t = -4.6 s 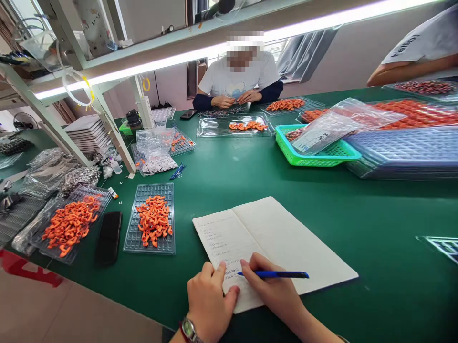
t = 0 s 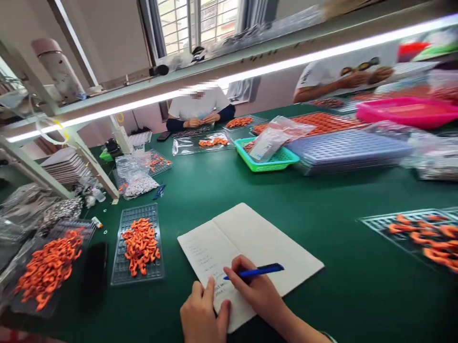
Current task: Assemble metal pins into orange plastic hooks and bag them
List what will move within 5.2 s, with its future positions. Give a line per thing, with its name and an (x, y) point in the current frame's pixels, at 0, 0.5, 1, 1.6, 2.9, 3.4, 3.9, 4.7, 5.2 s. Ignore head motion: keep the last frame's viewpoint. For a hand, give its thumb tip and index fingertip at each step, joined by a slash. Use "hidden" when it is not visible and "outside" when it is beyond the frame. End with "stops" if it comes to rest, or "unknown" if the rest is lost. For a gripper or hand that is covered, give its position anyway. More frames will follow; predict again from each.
blue ballpoint pen: (254, 272) (257, 279) (256, 279) (257, 280) hidden hidden (252, 284) (248, 311) (249, 310)
orange plastic hook: hidden hidden hidden hidden hidden (125, 264) (145, 275) (214, 308) (216, 310)
left hand: (218, 301)/(212, 279) (229, 312)/(214, 284) (229, 312)/(214, 284) (233, 314)/(216, 285) (128, 258)/(130, 253) (124, 269)/(127, 266) (150, 276)/(152, 275) (217, 309)/(219, 310) (217, 310)/(220, 312)
right hand: (224, 267)/(232, 278) (225, 275)/(236, 286) stops

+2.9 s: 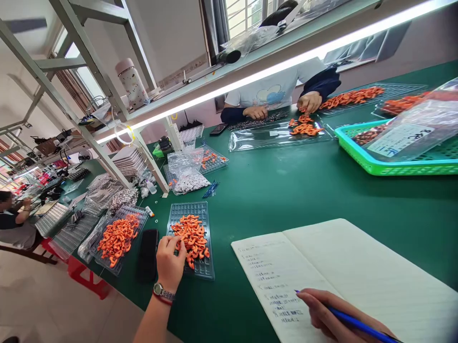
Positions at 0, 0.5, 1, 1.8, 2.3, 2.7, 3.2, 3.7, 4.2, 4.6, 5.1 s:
blue ballpoint pen: hidden hidden (352, 321) outside stops
orange plastic hook: hidden (176, 246) (197, 262) (281, 322) (284, 326) stops
left hand: (179, 241)/(182, 238) (175, 250)/(178, 249) (201, 264)/(203, 264) (286, 325)/(288, 328) (286, 327)/(290, 331) (291, 329)/(294, 334) (289, 329)/(294, 336) (290, 330)/(294, 338) (291, 329)/(293, 335) stops

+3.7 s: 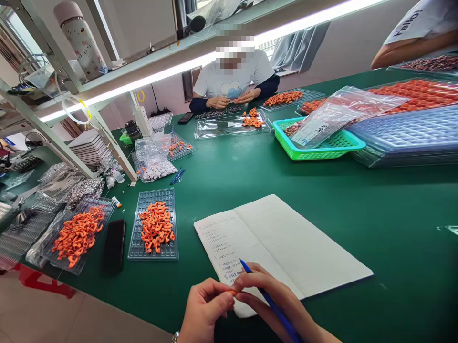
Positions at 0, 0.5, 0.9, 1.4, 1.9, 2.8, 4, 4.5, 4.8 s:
blue ballpoint pen: (270, 301) (270, 301) (270, 300) (269, 299) (291, 267) (285, 274) (275, 272) (276, 274) (277, 275)
orange plastic hook: (233, 293) (233, 293) (233, 293) (232, 292) (150, 241) hidden hidden hidden hidden
left hand: (234, 294)/(237, 299) (235, 293)/(236, 297) (234, 293)/(236, 296) (234, 292)/(236, 294) (149, 241)/(150, 240) (268, 324)/(255, 280) (269, 316)/(254, 275) stops
right hand: (239, 291)/(238, 289) (239, 292)/(239, 290) (241, 288)/(239, 287) (237, 292)/(235, 286) (253, 256)/(243, 258) (244, 259)/(260, 279) (241, 258)/(260, 277) (243, 259)/(261, 278) (243, 262)/(262, 281)

